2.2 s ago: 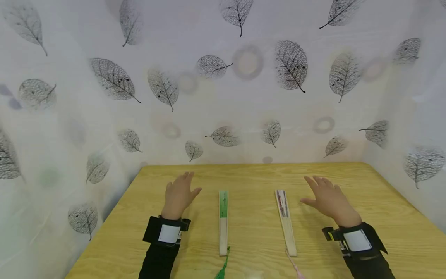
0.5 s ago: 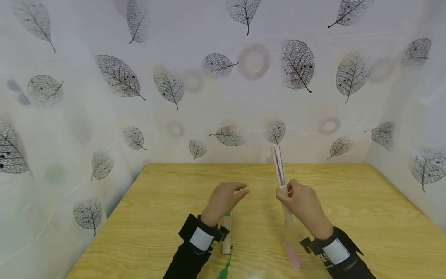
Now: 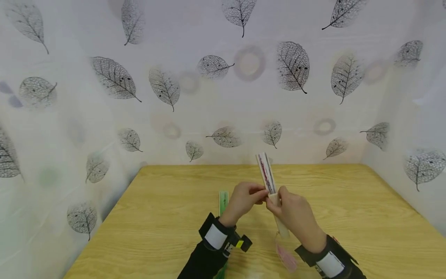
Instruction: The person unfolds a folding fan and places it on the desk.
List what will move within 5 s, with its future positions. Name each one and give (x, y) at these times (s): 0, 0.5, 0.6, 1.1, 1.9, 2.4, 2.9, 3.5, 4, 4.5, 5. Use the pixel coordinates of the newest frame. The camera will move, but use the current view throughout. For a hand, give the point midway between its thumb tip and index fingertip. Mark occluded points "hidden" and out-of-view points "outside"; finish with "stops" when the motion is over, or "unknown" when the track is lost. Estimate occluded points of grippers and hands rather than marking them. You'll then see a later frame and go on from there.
white floral folding fan with pink tassel: (272, 195) (272, 195) (273, 196) (274, 195) (273, 189) (271, 180) (271, 173) (270, 168) (270, 162) (270, 159) (270, 157)
left hand: (270, 192) (269, 190) (270, 191) (271, 194) (267, 189) (261, 186) (256, 182) (253, 179) (249, 176) (246, 175) (243, 175)
right hand: (274, 201) (275, 195) (275, 196) (277, 195) (278, 191) (281, 187) (284, 184) (287, 182) (290, 180) stops

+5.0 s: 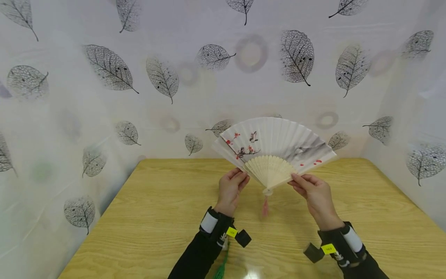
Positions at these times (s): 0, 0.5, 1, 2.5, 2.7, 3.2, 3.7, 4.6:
white floral folding fan with pink tassel: (272, 152) (275, 149) (276, 149) (294, 177) stops
green folding fan with green tassel: (225, 246) (225, 246) (225, 246) (225, 246) (225, 246) (225, 246) (225, 246) (224, 217)
left hand: (244, 170) (246, 172) (246, 174) (250, 183) (231, 171) (213, 186) (217, 216) (211, 218)

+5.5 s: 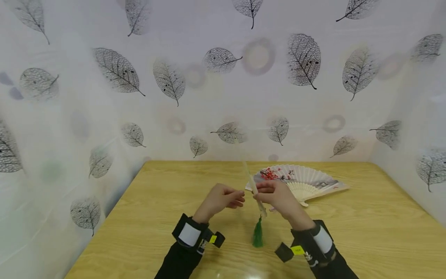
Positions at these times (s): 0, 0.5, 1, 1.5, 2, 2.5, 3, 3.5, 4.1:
green folding fan with green tassel: (254, 190) (268, 189) (266, 193) (265, 195) (267, 187) (268, 178) (269, 177) (276, 178) (286, 191)
left hand: (244, 197) (274, 207) (268, 209) (266, 211) (263, 204) (254, 198) (252, 197) (254, 198) (266, 208)
right hand: (254, 193) (273, 203) (271, 204) (270, 205) (277, 201) (279, 198) (284, 202) (292, 204) (307, 216)

